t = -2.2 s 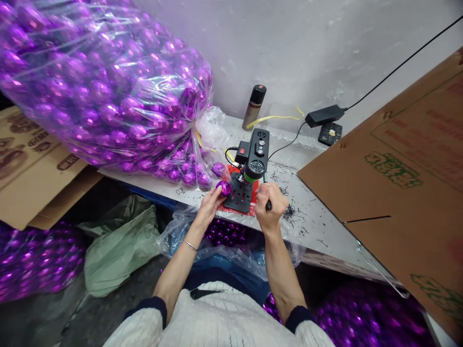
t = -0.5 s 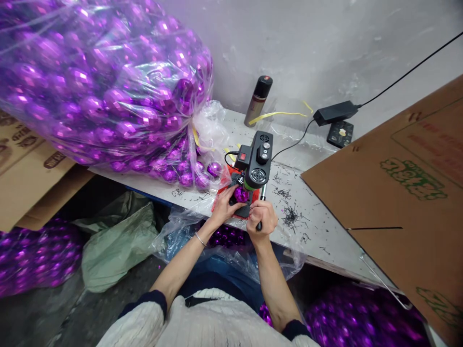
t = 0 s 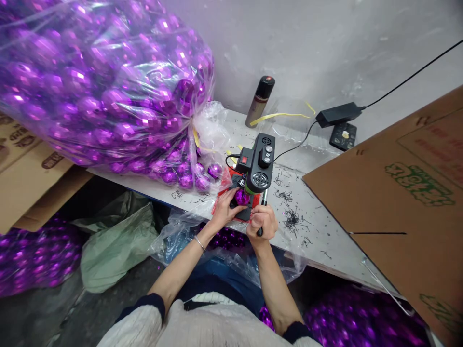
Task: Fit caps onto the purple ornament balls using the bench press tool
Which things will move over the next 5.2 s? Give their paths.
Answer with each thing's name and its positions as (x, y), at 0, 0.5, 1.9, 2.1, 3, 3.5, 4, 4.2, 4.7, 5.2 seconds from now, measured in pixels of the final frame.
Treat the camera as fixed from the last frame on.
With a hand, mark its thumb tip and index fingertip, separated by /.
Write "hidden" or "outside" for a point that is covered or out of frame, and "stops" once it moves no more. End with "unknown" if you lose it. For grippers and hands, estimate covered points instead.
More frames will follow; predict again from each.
shiny purple ornament ball: (214, 172) (214, 172) (214, 172) (214, 172) (233, 195) (241, 196) (242, 197) (243, 197) (242, 197) (240, 229)
left hand: (245, 205)/(240, 188) (245, 205)/(240, 188) (211, 171)/(211, 169) (223, 170)/(214, 171) (239, 201)/(232, 187) (246, 204)/(240, 188) (246, 205)/(240, 189) (246, 205)/(240, 189) (246, 205)/(240, 189) (242, 241)/(239, 218)
right hand: (257, 216)/(250, 219) (257, 217)/(250, 220) (261, 210)/(252, 218) (261, 210)/(251, 217) (262, 209)/(254, 214) (261, 210)/(253, 215) (257, 215)/(250, 219) (256, 217)/(249, 219) (255, 218)/(248, 220) (265, 209)/(255, 215)

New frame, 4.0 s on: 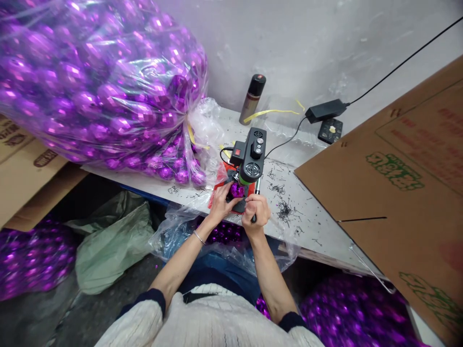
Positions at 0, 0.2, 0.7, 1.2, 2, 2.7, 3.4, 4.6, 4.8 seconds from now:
shiny purple ornament ball: (237, 190) (238, 190) (237, 190) (236, 221) hidden hidden hidden hidden hidden
shiny purple ornament ball: hidden hidden hidden hidden hidden (212, 186) (234, 190) (238, 191) (238, 191)
black-handled bench press lever: (255, 210) (255, 210) (254, 210) (261, 207) (257, 209) (263, 204) (266, 202) (255, 210) (255, 210)
left hand: (241, 198)/(235, 183) (241, 198)/(235, 183) (241, 198)/(235, 183) (238, 232)/(235, 210) (206, 162)/(204, 162) (211, 185)/(211, 179) (238, 197)/(231, 184) (241, 199)/(237, 184) (241, 198)/(237, 183)
right hand: (250, 204)/(244, 208) (250, 205)/(244, 208) (249, 207)/(242, 209) (258, 196)/(249, 203) (253, 199)/(246, 207) (260, 194)/(251, 204) (262, 190)/(254, 200) (251, 206)/(244, 209) (251, 207)/(244, 209)

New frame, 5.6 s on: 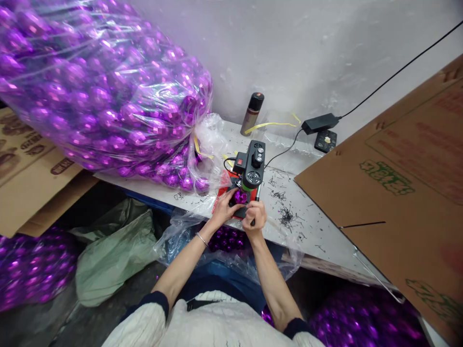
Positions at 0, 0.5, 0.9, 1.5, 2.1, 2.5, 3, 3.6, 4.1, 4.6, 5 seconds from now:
shiny purple ornament ball: (241, 197) (235, 242) hidden hidden hidden hidden hidden hidden hidden hidden hidden
shiny purple ornament ball: hidden hidden hidden hidden (211, 163) (211, 191) (235, 196) (239, 196) (240, 196) (232, 193) (217, 204)
black-handled bench press lever: (254, 214) (263, 209) (260, 211) (259, 211) (259, 211) (260, 211) (267, 205) stops
left hand: (244, 205)/(240, 190) (239, 252)/(235, 230) (205, 164)/(208, 161) (211, 171)/(215, 166) (215, 165)/(211, 157) (206, 186)/(211, 183) (240, 202)/(233, 188) (244, 203)/(238, 187) (244, 204)/(239, 188) (234, 200)/(233, 185) (211, 206)/(218, 196)
right hand: (252, 210)/(246, 215) (259, 200)/(251, 206) (256, 202)/(249, 209) (255, 203)/(248, 209) (255, 203)/(247, 208) (255, 203)/(248, 209) (262, 194)/(256, 204) (260, 198)/(252, 205) (260, 199)/(253, 204) (259, 199)/(254, 207) (259, 199)/(254, 208)

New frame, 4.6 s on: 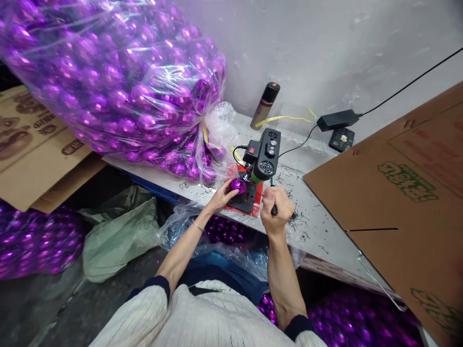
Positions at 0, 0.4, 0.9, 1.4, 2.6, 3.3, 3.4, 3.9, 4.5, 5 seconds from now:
shiny purple ornament ball: (238, 186) (222, 196) (225, 197) (227, 199) (242, 191) stops
black-handled bench press lever: (273, 203) (274, 203) (273, 204) (272, 204) (271, 205) (272, 205) (272, 205) (271, 206) (266, 206) (265, 207)
left hand: (240, 193)/(239, 179) (217, 197)/(223, 188) (221, 201)/(225, 186) (224, 200)/(228, 190) (247, 200)/(243, 184) stops
right hand: (267, 193)/(261, 201) (268, 193)/(261, 202) (268, 194)/(261, 202) (267, 195)/(260, 201) (265, 195)/(258, 200) (265, 196)/(258, 200) (265, 196)/(258, 200) (266, 196)/(259, 200) (261, 201)/(254, 206) (261, 203)/(254, 207)

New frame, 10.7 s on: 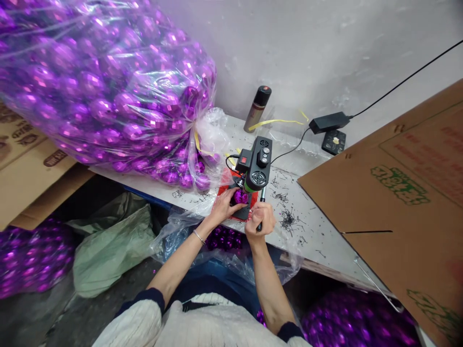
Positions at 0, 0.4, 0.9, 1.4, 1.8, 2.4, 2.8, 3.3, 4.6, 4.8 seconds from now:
shiny purple ornament ball: (241, 197) (240, 197) (241, 197) (232, 205) (221, 226) (223, 227) (220, 225) (222, 224) (209, 184) (209, 185)
left hand: (244, 205)/(240, 189) (244, 205)/(240, 189) (245, 205)/(240, 189) (238, 214)/(231, 195) (229, 238)/(220, 217) (228, 237)/(222, 217) (224, 234)/(228, 226) (226, 234)/(215, 206) (219, 193)/(206, 174) (218, 194)/(206, 175)
right hand: (257, 211)/(249, 217) (251, 215)/(245, 219) (258, 211)/(250, 216) (266, 203)/(256, 211) (266, 205)/(256, 212) (264, 205)/(254, 210) (263, 205)/(254, 210) (264, 205)/(254, 211) (260, 204)/(251, 209) (261, 204)/(252, 210)

